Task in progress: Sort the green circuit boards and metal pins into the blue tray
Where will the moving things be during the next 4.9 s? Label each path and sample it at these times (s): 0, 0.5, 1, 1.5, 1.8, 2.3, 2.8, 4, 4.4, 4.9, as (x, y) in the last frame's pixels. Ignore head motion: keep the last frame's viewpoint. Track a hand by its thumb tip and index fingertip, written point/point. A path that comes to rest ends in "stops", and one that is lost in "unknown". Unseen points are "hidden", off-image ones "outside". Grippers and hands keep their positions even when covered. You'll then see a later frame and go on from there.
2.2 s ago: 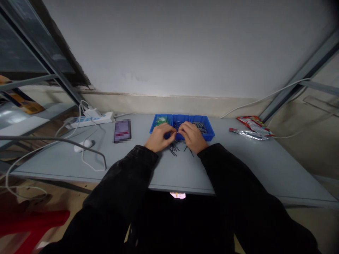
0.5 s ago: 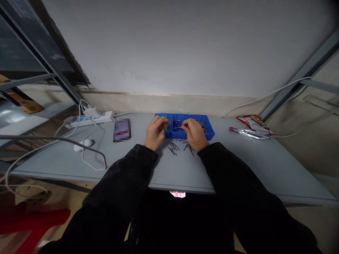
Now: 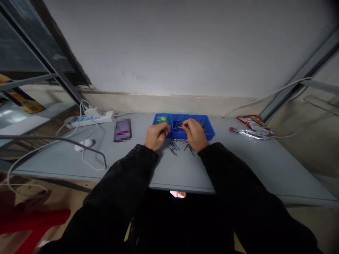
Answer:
thin metal pin: hidden hidden hidden hidden hidden hidden hidden (183, 124) (182, 125) (178, 129)
left hand: (163, 133)/(170, 133) (157, 127)/(163, 124) (160, 125)/(167, 111) (176, 130)/(177, 129) (178, 132)/(179, 132) (178, 131)/(178, 132) (177, 129)/(176, 130) (175, 141)/(175, 140) (175, 140)/(176, 140) (177, 136)/(178, 134)

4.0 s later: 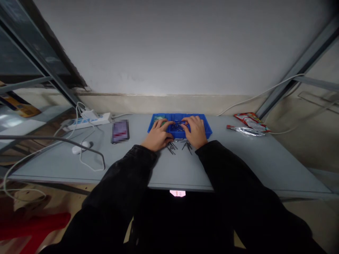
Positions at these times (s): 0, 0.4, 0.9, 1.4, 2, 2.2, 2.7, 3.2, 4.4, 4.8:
thin metal pin: (181, 123) (179, 124) (176, 129) (175, 129) (175, 130) (175, 130) (175, 129) (175, 129) (183, 124) hidden
left hand: (173, 140)/(173, 140) (173, 140)/(174, 140) (175, 135)/(176, 133) (174, 131)/(175, 129) (173, 132)/(174, 132) (174, 131)/(175, 131) (174, 129)/(174, 131) (174, 131)/(174, 133) (171, 127)/(171, 130) (175, 139)/(175, 139)
right hand: (182, 124)/(181, 122) (183, 124)/(181, 123) (176, 130)/(178, 133) (177, 129)/(177, 132) (176, 131)/(174, 129) (176, 130)/(175, 131) (176, 131)/(175, 132) (177, 131)/(175, 132) (184, 123)/(183, 126) (186, 119)/(186, 119)

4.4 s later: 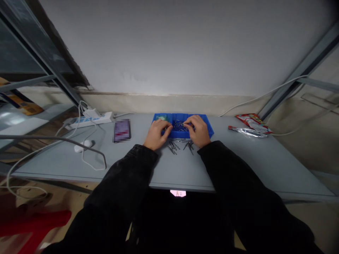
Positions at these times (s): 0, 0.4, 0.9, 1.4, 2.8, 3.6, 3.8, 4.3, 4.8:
thin metal pin: hidden hidden (182, 124) (177, 130) stops
left hand: (173, 127)/(172, 130) (177, 139)/(177, 139) (175, 139)/(175, 139) (175, 131)/(175, 131) stops
right hand: (185, 123)/(185, 126) (188, 120)/(188, 119) (184, 123)/(185, 126) (177, 131)/(179, 134) stops

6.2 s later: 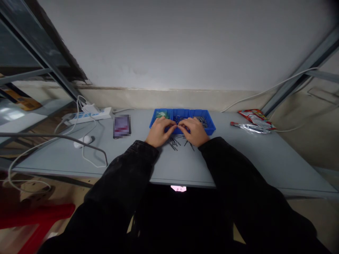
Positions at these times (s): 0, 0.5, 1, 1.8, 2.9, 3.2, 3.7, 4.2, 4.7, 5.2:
left hand: (176, 127)/(176, 127) (176, 126)/(176, 127) (177, 127)/(177, 127) (176, 127)/(176, 127) (177, 127)/(177, 127) (176, 125)/(175, 126) (178, 132)/(178, 131) (180, 136)/(179, 135) (178, 137)/(178, 136) (180, 133)/(180, 132)
right hand: (179, 126)/(179, 129) (180, 126)/(179, 128) (180, 126)/(179, 128) (180, 127)/(179, 128) (180, 125)/(180, 128) (182, 122)/(182, 126) (190, 114)/(190, 113) (186, 117)/(186, 118) (185, 118)/(186, 119) (184, 119)/(184, 121)

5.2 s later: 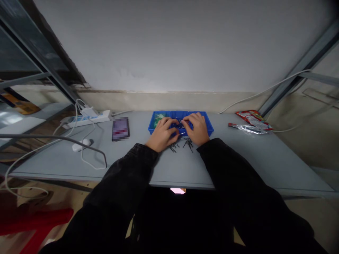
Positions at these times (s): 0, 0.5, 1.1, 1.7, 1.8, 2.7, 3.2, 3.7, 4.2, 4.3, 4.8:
left hand: (179, 135)/(178, 134) (176, 128)/(175, 128) (175, 130)/(175, 130) stops
right hand: (182, 121)/(183, 123) (180, 125)/(177, 129) (179, 127)/(177, 130) stops

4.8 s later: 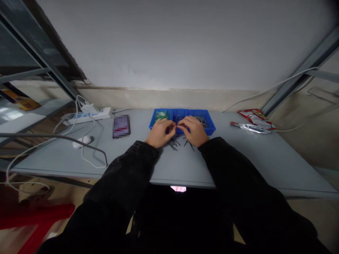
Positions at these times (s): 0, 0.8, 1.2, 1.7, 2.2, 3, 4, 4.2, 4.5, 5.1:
thin metal pin: (177, 126) (177, 126) (177, 126) (177, 126) (178, 125) (188, 117) hidden hidden hidden hidden
right hand: (179, 126)/(178, 128) (179, 126)/(179, 128) (179, 126)/(179, 129) (179, 126)/(179, 129) (180, 125)/(179, 129) (188, 116)/(187, 117) (182, 121)/(183, 123) (182, 121)/(182, 123) (182, 120)/(182, 123) (182, 122)/(179, 125)

